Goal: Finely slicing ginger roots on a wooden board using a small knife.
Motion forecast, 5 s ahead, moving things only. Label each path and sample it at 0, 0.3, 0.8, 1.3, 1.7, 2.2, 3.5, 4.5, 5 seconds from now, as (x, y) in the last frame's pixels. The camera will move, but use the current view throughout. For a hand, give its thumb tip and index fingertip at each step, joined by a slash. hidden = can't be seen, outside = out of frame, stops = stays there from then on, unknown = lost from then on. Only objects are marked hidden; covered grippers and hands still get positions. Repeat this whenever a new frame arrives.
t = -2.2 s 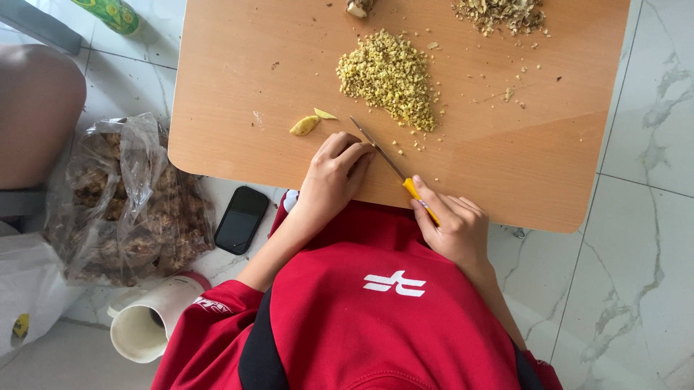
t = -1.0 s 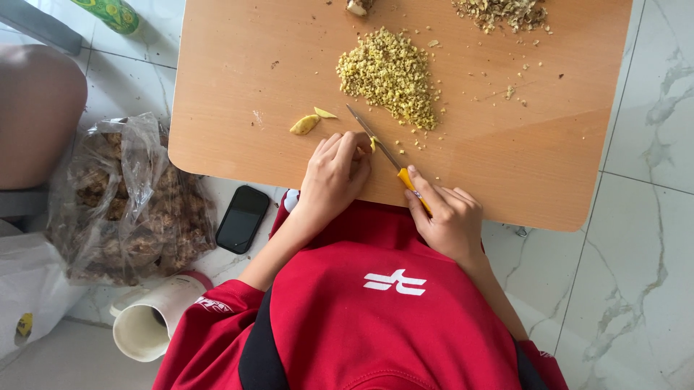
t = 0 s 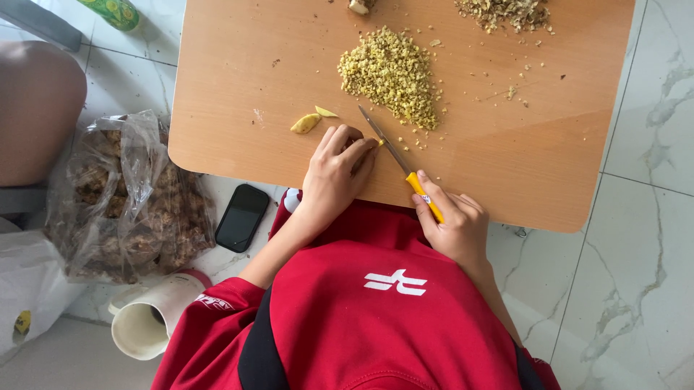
small knife with yellow handle: (403, 166) (396, 156) (402, 160) (422, 169) (417, 163) (410, 171) (402, 165) (408, 166) (401, 169)
right hand: (421, 194)/(419, 174) (415, 186)/(414, 163) (417, 191)/(417, 168) (435, 198)/(438, 175) (431, 192)/(432, 170) (423, 199)/(423, 176) (420, 192)/(419, 172) (422, 195)/(423, 170) (420, 200)/(420, 179)

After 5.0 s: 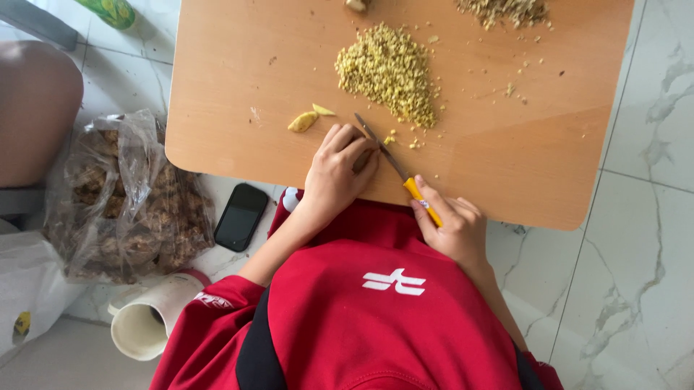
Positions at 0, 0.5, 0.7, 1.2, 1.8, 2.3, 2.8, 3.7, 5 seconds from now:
small knife with yellow handle: (399, 171) (409, 174) (422, 174) (434, 154) (431, 146) (434, 146) (433, 149) (435, 144) (432, 142)
left hand: (378, 150)/(374, 149) (376, 147)/(374, 146) (377, 144)/(379, 143) (375, 143)/(369, 130) (374, 138)/(379, 132) (382, 136)/(385, 139) (383, 137)/(385, 140) (381, 131)/(387, 133) (371, 132)/(389, 128)
right hand: (418, 202)/(418, 181) (430, 203)/(427, 181) (440, 201)/(440, 180) (458, 168)/(460, 151) (457, 150)/(453, 136) (454, 153)/(451, 140) (453, 155)/(450, 144) (456, 150)/(450, 138) (453, 148)/(450, 134)

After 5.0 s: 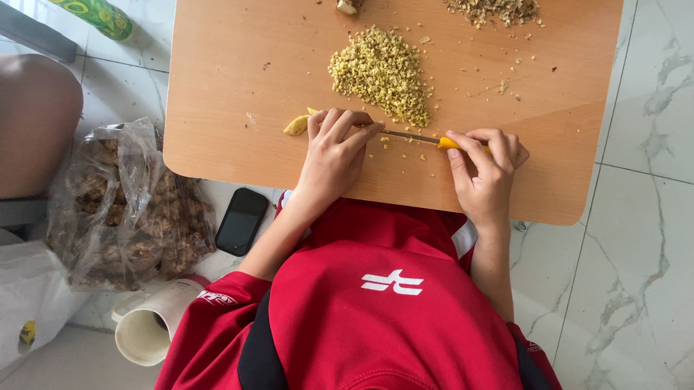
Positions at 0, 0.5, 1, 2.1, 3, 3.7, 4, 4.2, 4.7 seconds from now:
small knife with yellow handle: (426, 140) (426, 143) (426, 142) (429, 148) stops
left hand: (364, 132)/(382, 127) (365, 136)/(381, 136) (371, 136)/(379, 142) (368, 143)/(379, 145) (368, 145)/(372, 152) (372, 155)/(374, 159) (372, 153)/(374, 159) (373, 152)/(373, 160) (372, 147)/(379, 151)
right hand: (448, 145)/(444, 131) (447, 149)/(443, 135) (446, 148)/(441, 135) (450, 153)/(445, 141) (451, 154)/(447, 143) stops

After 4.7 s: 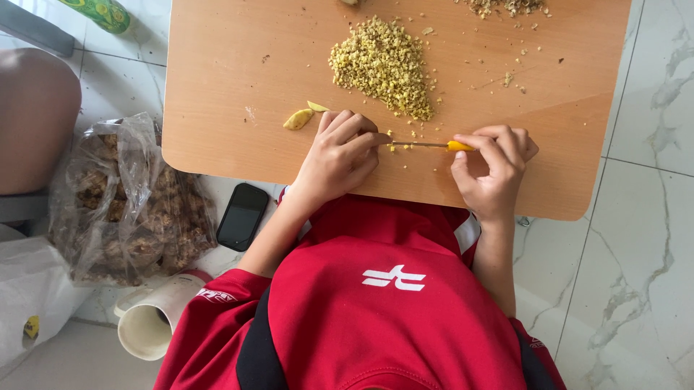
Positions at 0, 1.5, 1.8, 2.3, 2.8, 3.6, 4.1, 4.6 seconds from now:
left hand: (373, 142)/(381, 146) (370, 132)/(384, 133) (369, 130)/(383, 131) (373, 128)/(381, 134) (373, 142)/(376, 148) (371, 143)/(378, 147) (367, 130)/(380, 131) (367, 128)/(380, 123)

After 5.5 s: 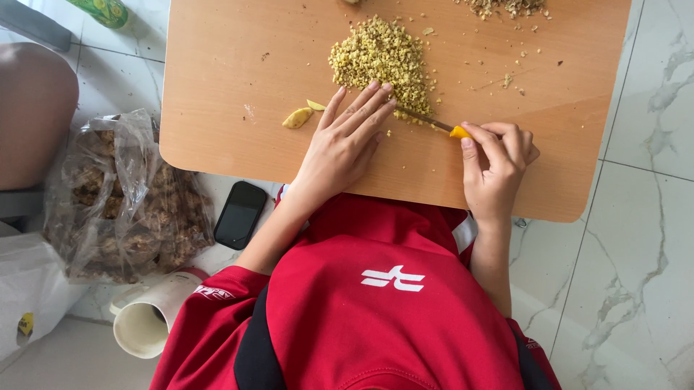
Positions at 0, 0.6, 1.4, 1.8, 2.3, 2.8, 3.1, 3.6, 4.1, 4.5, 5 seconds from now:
small knife with yellow handle: (440, 126) (440, 126) (440, 126) (442, 127) (438, 128) (438, 130) (436, 130) (439, 128) (443, 125) (442, 130) (453, 142)
left hand: (380, 131)/(398, 97) (368, 131)/(398, 105) (369, 135)/(399, 101) (368, 132)/(397, 100) (368, 131)/(395, 106) (366, 130)/(393, 107) (368, 132)/(394, 110) (368, 131)/(396, 105) (371, 136)/(396, 108) (368, 131)/(391, 116) (363, 125)/(381, 115)
right hand: (464, 133)/(462, 121) (460, 134)/(458, 123) (462, 133)/(459, 123) (465, 134)/(460, 123) (460, 135)/(456, 125) (460, 135)/(457, 125) (459, 134)/(455, 127) (461, 135)/(458, 124) (464, 129)/(457, 127) (454, 138)/(457, 126) (469, 144)/(470, 142)

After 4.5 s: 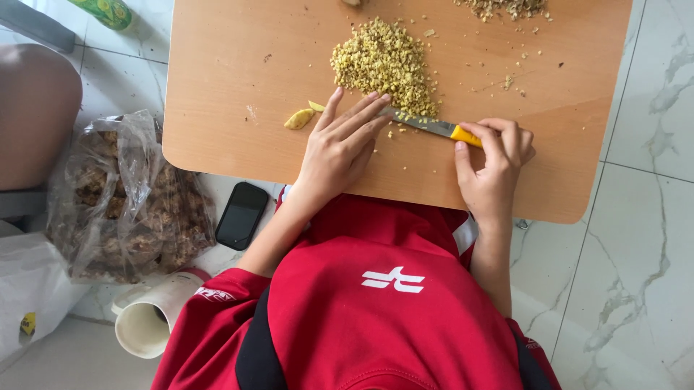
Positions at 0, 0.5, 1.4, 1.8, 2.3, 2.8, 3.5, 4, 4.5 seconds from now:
small knife with yellow handle: (445, 129) (456, 141) (458, 153) (476, 164) (446, 170) (458, 164) (431, 157) (444, 162) (495, 172)
left hand: (371, 130)/(394, 114) (366, 124)/(384, 114) (340, 115)/(355, 107) (342, 108)/(354, 98) (338, 105)/(354, 93) (341, 109)/(351, 87) (342, 106)/(352, 89) (345, 113)/(357, 116) (343, 116)/(351, 103)
right hand: (456, 138)/(459, 126) (472, 144)/(472, 141) (466, 157)/(476, 152) (482, 170)/(492, 162) (454, 175)/(460, 165) (466, 172)/(474, 161) (437, 163)/(446, 157) (450, 170)/(462, 170) (499, 182)/(513, 172)

